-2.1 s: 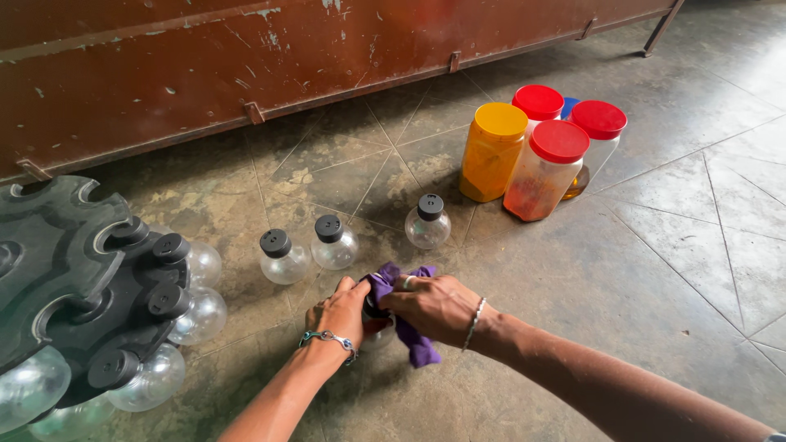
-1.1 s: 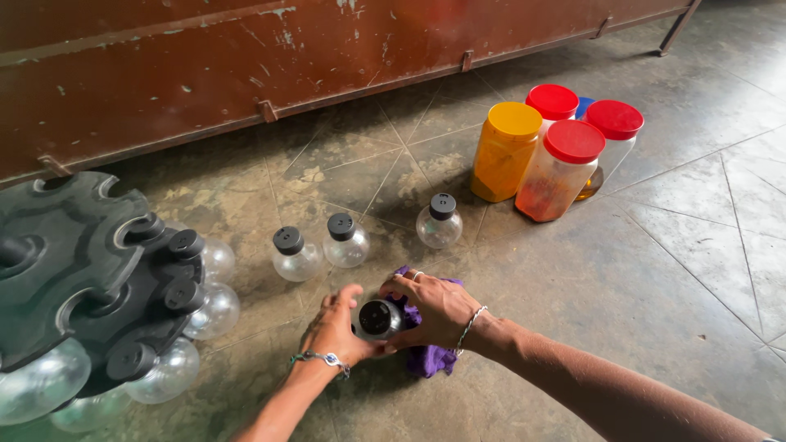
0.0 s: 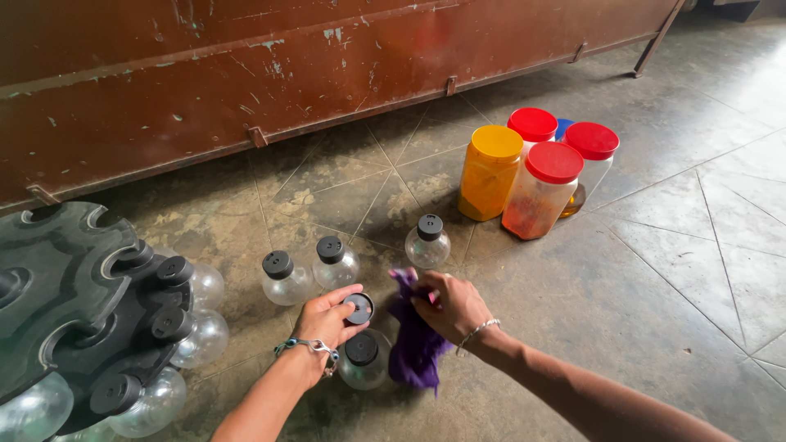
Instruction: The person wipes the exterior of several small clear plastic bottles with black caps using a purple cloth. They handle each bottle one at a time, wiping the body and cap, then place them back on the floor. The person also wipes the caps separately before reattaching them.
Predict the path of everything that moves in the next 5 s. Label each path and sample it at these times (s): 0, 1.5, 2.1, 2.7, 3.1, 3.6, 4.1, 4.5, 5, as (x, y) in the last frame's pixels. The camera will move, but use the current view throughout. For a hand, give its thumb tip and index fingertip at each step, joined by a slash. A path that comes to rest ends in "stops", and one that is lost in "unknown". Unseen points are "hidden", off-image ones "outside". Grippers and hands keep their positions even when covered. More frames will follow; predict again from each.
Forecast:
purple cloth: (415, 344) (403, 371) (400, 357) (396, 366) (378, 383) (392, 370) (403, 360) (414, 348) (434, 344)
flat black cap lid: (356, 308) (358, 270) (349, 280) (350, 283) (346, 274) (356, 282) (365, 290) (373, 295) (350, 302)
left hand: (350, 305)/(362, 288) (363, 272)/(366, 255) (339, 267)/(360, 275) (342, 269)/(360, 264) (339, 261)/(355, 257) (362, 274)/(361, 293) (351, 289)/(362, 286) (368, 299)/(375, 288) (352, 301)/(353, 300)
right hand: (417, 301)/(415, 289) (380, 316)/(374, 286) (392, 315)/(363, 286) (387, 314)/(357, 268) (366, 329)/(359, 287) (364, 293)/(368, 283) (376, 308)/(364, 292) (394, 287)/(386, 273) (433, 301)/(432, 271)

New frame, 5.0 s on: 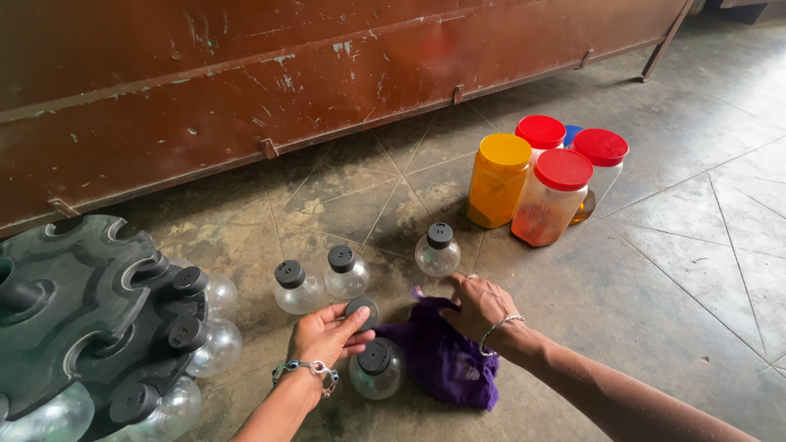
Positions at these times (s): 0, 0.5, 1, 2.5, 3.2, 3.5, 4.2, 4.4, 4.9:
purple cloth: (445, 356) (457, 383) stops
black perforated bottle cap: (373, 356) (373, 356) (372, 357) (385, 342) (386, 343) (387, 339) (379, 345) stops
flat black cap lid: (361, 313) (374, 326) (391, 331) (392, 333) (393, 335) (392, 332) (386, 333) stops
left hand: (363, 312)/(364, 311) (363, 322)/(371, 319) (385, 380)/(372, 340) (402, 363)/(384, 326) (407, 366)/(382, 328) (402, 368)/(390, 323) (400, 364)/(379, 325) (395, 356)/(378, 319) (394, 358)/(375, 321)
right hand: (444, 312)/(443, 281) (383, 348)/(366, 306) (399, 357)/(391, 315) (395, 366)/(376, 322) (398, 355)/(383, 322) (382, 353)/(417, 325) (378, 333)/(390, 301) (389, 346)/(370, 317) (378, 349)/(363, 327)

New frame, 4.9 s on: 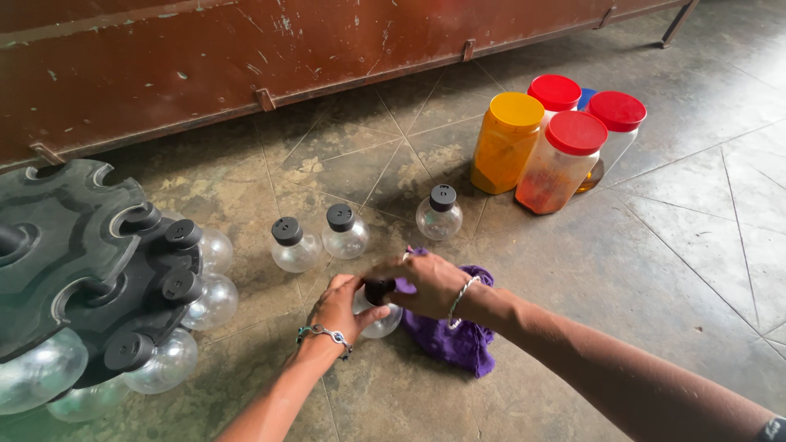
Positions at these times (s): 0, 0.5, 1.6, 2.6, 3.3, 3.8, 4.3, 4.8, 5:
small clear round bottle: (377, 312) (379, 310) (371, 293) (371, 287) (372, 275) (366, 277) (371, 273) (373, 280) (357, 294)
black perforated bottle cap: (378, 291) (383, 292) (366, 259) (370, 257) (399, 263) (399, 265) (403, 259) (395, 258) (381, 286)
flat black cap lid: (378, 286) (383, 286) (365, 256) (370, 253) (402, 260) (402, 262) (405, 257) (396, 256) (382, 284)
left hand: (389, 312)/(371, 277) (390, 316)/(378, 275) (380, 271)/(371, 272) (389, 285)/(355, 256) (405, 311)/(384, 256) (396, 311)/(377, 268) (394, 309)/(378, 263) (394, 313)/(382, 256) (368, 329)/(367, 270)
right hand: (374, 299)/(359, 279) (375, 282)/(387, 257) (388, 350)/(375, 242) (383, 341)/(383, 240) (376, 266)/(408, 264) (381, 265)/(406, 262) (385, 261)/(411, 267) (376, 255)/(388, 257) (375, 307)/(377, 278)

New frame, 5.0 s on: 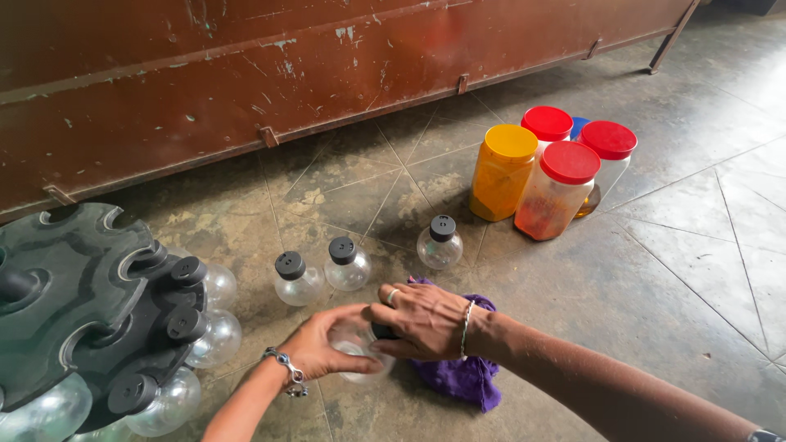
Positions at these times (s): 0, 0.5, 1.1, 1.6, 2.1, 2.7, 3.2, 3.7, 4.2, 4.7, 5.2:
purple cloth: (457, 374) (457, 374) (457, 374) (457, 374) (457, 374) (457, 374) (457, 374) (457, 374) (451, 354) (406, 298) (406, 310)
small clear round bottle: (360, 349) (357, 331) (357, 336) (360, 343) stops
black perforated bottle cap: (384, 328) (406, 292) (405, 311) (395, 306) (381, 304) (386, 299) (387, 305) (379, 295) (359, 292) (366, 294) (368, 280)
flat black cap lid: (386, 327) (409, 291) (406, 310) (395, 304) (381, 300) (386, 296) (387, 303) (379, 291) hidden hidden hidden
left hand: (372, 372)/(370, 309) (377, 359)/(356, 305) (384, 359)/(328, 310) (400, 318)/(381, 286) (377, 304)/(378, 290) (392, 319)/(389, 286) (385, 319)/(386, 292) (389, 312)/(377, 278) (341, 279)/(364, 299) (348, 282)/(370, 300) (352, 276)/(370, 288)
right hand: (379, 350)/(380, 319) (398, 314)/(397, 281) (395, 303)/(402, 297) (391, 282)/(392, 305) (392, 301)/(382, 304) (403, 274)/(394, 305) (401, 321)/(390, 293) (387, 331)/(392, 267) (444, 316)/(440, 302) (426, 264)/(423, 262) (409, 290)/(402, 274)

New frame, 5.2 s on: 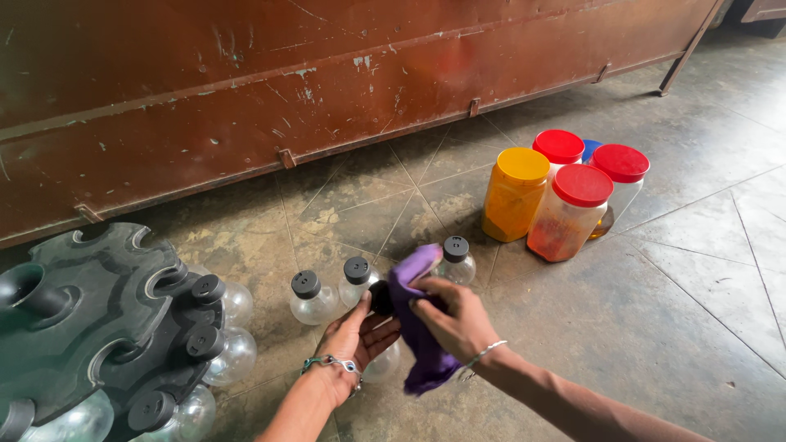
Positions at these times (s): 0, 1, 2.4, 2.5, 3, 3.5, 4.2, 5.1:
purple cloth: (421, 329) (414, 368) (424, 335) (430, 320) (386, 331) (404, 290) (423, 343) (430, 345)
black perforated bottle cap: (382, 298) hidden (374, 284) (371, 296) hidden hidden (378, 294) (382, 287)
left hand: (367, 293)/(383, 306) (375, 267)/(404, 278) (363, 270)/(383, 268) (357, 282)/(385, 283) (356, 288)/(375, 301) (366, 298)/(380, 283) (365, 279)/(378, 292) (368, 279)/(388, 286)
right hand: (422, 308)/(415, 293) (389, 318)/(385, 316) (421, 288)/(430, 258) (425, 276)/(430, 271) (378, 315)/(370, 289) (414, 312)/(394, 297) (398, 306)/(404, 300) (391, 279)/(410, 271)

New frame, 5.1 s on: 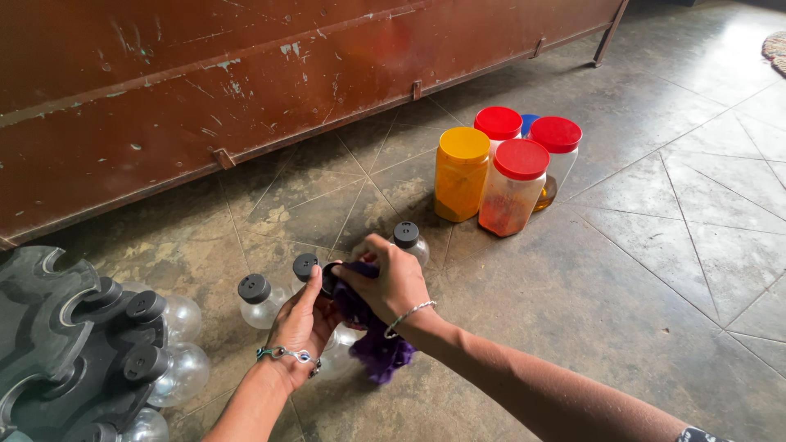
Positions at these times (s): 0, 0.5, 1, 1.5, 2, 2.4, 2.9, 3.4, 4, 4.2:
purple cloth: (375, 334) (390, 339) (373, 367) (397, 356) (365, 353) (406, 254) (355, 348) (398, 259) (383, 342) (367, 351)
black perforated bottle cap: (332, 280) (333, 288) (337, 284) (333, 294) (335, 290) (344, 276) (330, 285) (332, 295) (307, 288) (310, 290)
left hand: (315, 274)/(338, 278) (317, 277)/(337, 279) (322, 273)/(342, 270) (315, 280)/(338, 271) (323, 285)/(343, 271) (339, 276)/(345, 259) (314, 273)/(339, 267) (316, 280)/(341, 276) (287, 273)/(313, 266) (291, 270)/(322, 265)
right hand: (336, 271)/(358, 261) (363, 294)/(341, 284) (345, 311)/(329, 289) (361, 308)/(339, 305) (343, 305)/(341, 285) (376, 298)/(359, 279) (347, 302)/(336, 285) (360, 310)/(347, 298) (370, 288)/(366, 284) (349, 308)/(336, 291)

